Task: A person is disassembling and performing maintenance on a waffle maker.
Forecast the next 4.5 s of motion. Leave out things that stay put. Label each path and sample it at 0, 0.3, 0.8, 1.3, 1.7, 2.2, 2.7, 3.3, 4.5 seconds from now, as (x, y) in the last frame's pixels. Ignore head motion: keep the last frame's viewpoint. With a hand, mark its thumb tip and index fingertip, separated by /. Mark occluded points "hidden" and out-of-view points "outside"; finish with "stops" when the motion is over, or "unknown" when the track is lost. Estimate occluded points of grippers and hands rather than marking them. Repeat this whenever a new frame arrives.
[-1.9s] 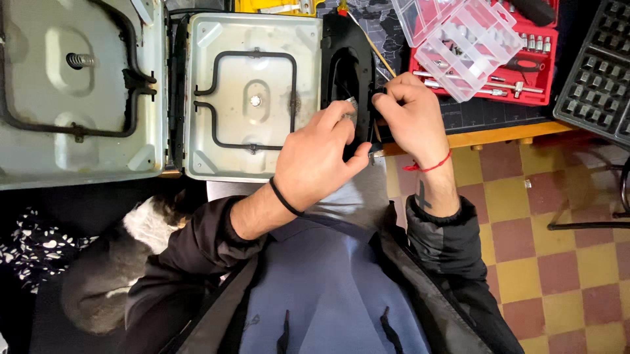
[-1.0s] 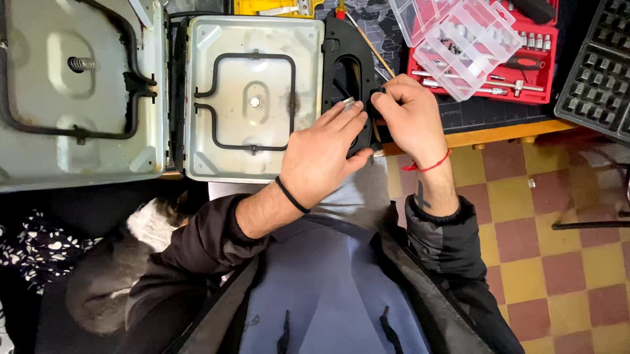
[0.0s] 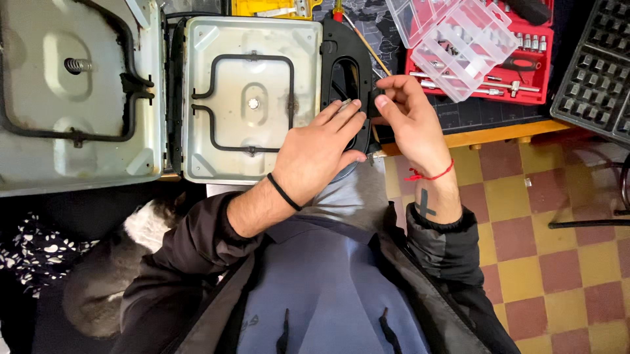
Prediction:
left hand: (366, 156)/(364, 116) (366, 153)/(365, 114) (363, 158)/(365, 119) (362, 160)/(363, 119) (364, 158)/(364, 117) (362, 158)/(360, 120) (367, 155)/(348, 139) (368, 150)/(349, 134) (355, 146)/(337, 147)
right hand: (378, 99)/(378, 84) (380, 99)/(380, 86) (384, 100)/(379, 85) (386, 103)/(379, 84) (385, 103)/(378, 86) (381, 99)/(382, 110) (379, 95)/(386, 110) (379, 89)/(384, 109) (393, 99)/(391, 88)

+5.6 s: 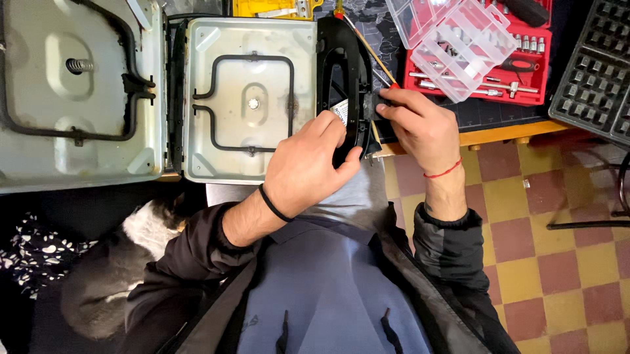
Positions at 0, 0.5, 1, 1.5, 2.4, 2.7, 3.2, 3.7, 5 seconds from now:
left hand: (356, 149)/(337, 148) (357, 149)/(338, 149) (358, 147)/(338, 149) (358, 148)/(338, 148) (359, 151)/(337, 150) (359, 153)/(336, 147) (359, 153)/(334, 146) (363, 154)/(359, 121) (362, 159)/(358, 121)
right hand: (386, 105)/(384, 114) (386, 105)/(379, 108) (390, 102)/(385, 107) (383, 98)/(379, 105) (371, 117)/(374, 84) (371, 119)/(389, 67) (370, 119)/(379, 68) (371, 118)/(374, 84) (377, 115)/(380, 93)

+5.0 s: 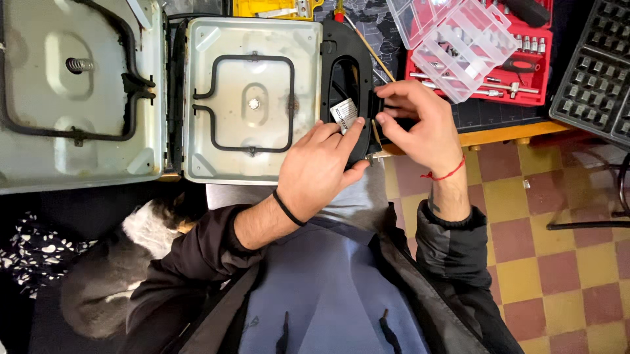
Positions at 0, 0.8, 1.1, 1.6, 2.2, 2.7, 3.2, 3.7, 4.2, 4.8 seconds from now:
right hand: (378, 115)/(381, 94) (375, 115)/(379, 90) (386, 102)/(394, 86) (393, 101)/(389, 85) (384, 106)/(385, 90) (389, 107)/(391, 88) (385, 116)/(381, 117) (386, 115)/(386, 120) (385, 114)/(385, 119) (396, 108)/(387, 112)

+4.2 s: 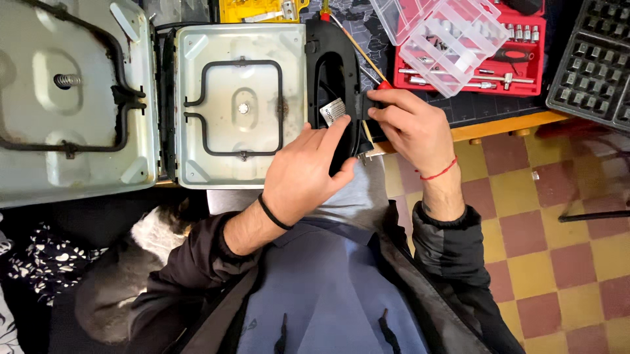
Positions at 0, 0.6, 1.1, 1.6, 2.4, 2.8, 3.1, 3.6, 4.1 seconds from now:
small black plastic latch: (363, 105) (366, 104) (364, 103) (365, 102) (363, 103) (364, 105) (366, 105) (363, 103) (351, 98)
left hand: (350, 155)/(348, 118) (346, 156)/(344, 115) (345, 157)/(343, 114) (352, 158)/(351, 123) (342, 156)/(341, 106) (349, 158)/(346, 109) (351, 158)/(348, 113) (335, 160)/(330, 97) (324, 160)/(321, 90)
right hand: (374, 113)/(373, 118) (383, 106)/(375, 110) (379, 106)/(373, 109) (379, 107)/(371, 110) (381, 104)/(373, 111) (378, 109)/(379, 117) (377, 110)/(379, 119) (383, 106)/(374, 112) (368, 100)/(359, 106)

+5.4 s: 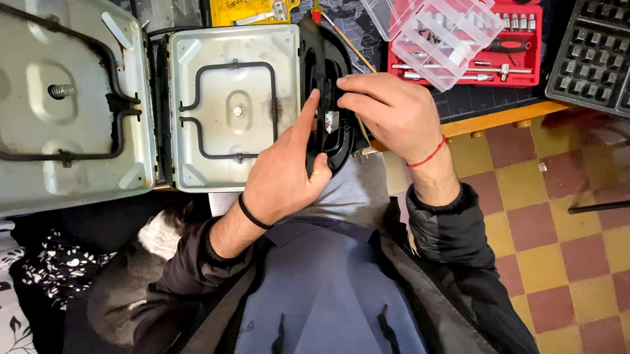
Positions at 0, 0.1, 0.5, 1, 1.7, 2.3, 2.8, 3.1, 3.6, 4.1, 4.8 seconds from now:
black plastic handle cover: (313, 98) (315, 98) (316, 97) (316, 98) (316, 97) (316, 97) (316, 98) (321, 98) (329, 99) stops
small black plastic latch: (336, 94) (335, 93) (345, 95) (346, 95) (345, 95) (343, 95) (341, 93) (352, 96) (359, 99) stops
left hand: (321, 159)/(314, 92) (327, 159)/(319, 93) (330, 158)/(320, 94) (328, 157)/(321, 94) (327, 157)/(320, 94) (326, 158)/(318, 93) (328, 156)/(320, 92) (336, 158)/(329, 99) (348, 161)/(345, 111) stops
right hand: (352, 94)/(344, 101) (350, 93)/(341, 101) (362, 97)/(356, 104) (363, 96)/(356, 104) (361, 93)/(354, 102) (359, 96)/(352, 102) (358, 93)/(349, 99) (364, 98)/(358, 103) (365, 101)/(367, 110) (369, 102)/(372, 110) (371, 107)/(372, 115)

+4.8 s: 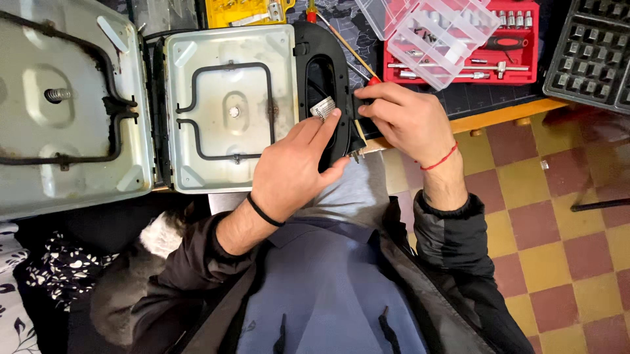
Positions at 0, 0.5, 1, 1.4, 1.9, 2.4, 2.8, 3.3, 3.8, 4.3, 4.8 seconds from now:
small black plastic latch: (356, 102) (356, 101) (356, 101) (355, 104) (363, 101) (357, 101) (356, 98) (358, 95) (364, 90) (383, 90) (435, 50)
left hand: (345, 158)/(339, 112) (346, 158)/(339, 112) (345, 159)/(338, 111) (344, 158)/(338, 111) (337, 155)/(330, 101) (345, 157)/(341, 118) (344, 157)/(337, 123) (346, 152)/(338, 127) (346, 146)/(338, 129) (346, 155)/(343, 131) (333, 171)/(338, 146)
right hand: (366, 107)/(368, 115) (365, 104)/(368, 113) (370, 106)/(364, 113) (360, 117)/(360, 114) (372, 99)/(369, 87) (358, 100)/(356, 89) (359, 92)/(358, 81) (368, 85)/(366, 77) (376, 88)/(375, 73) (385, 102)/(389, 98) (441, 65)/(439, 61)

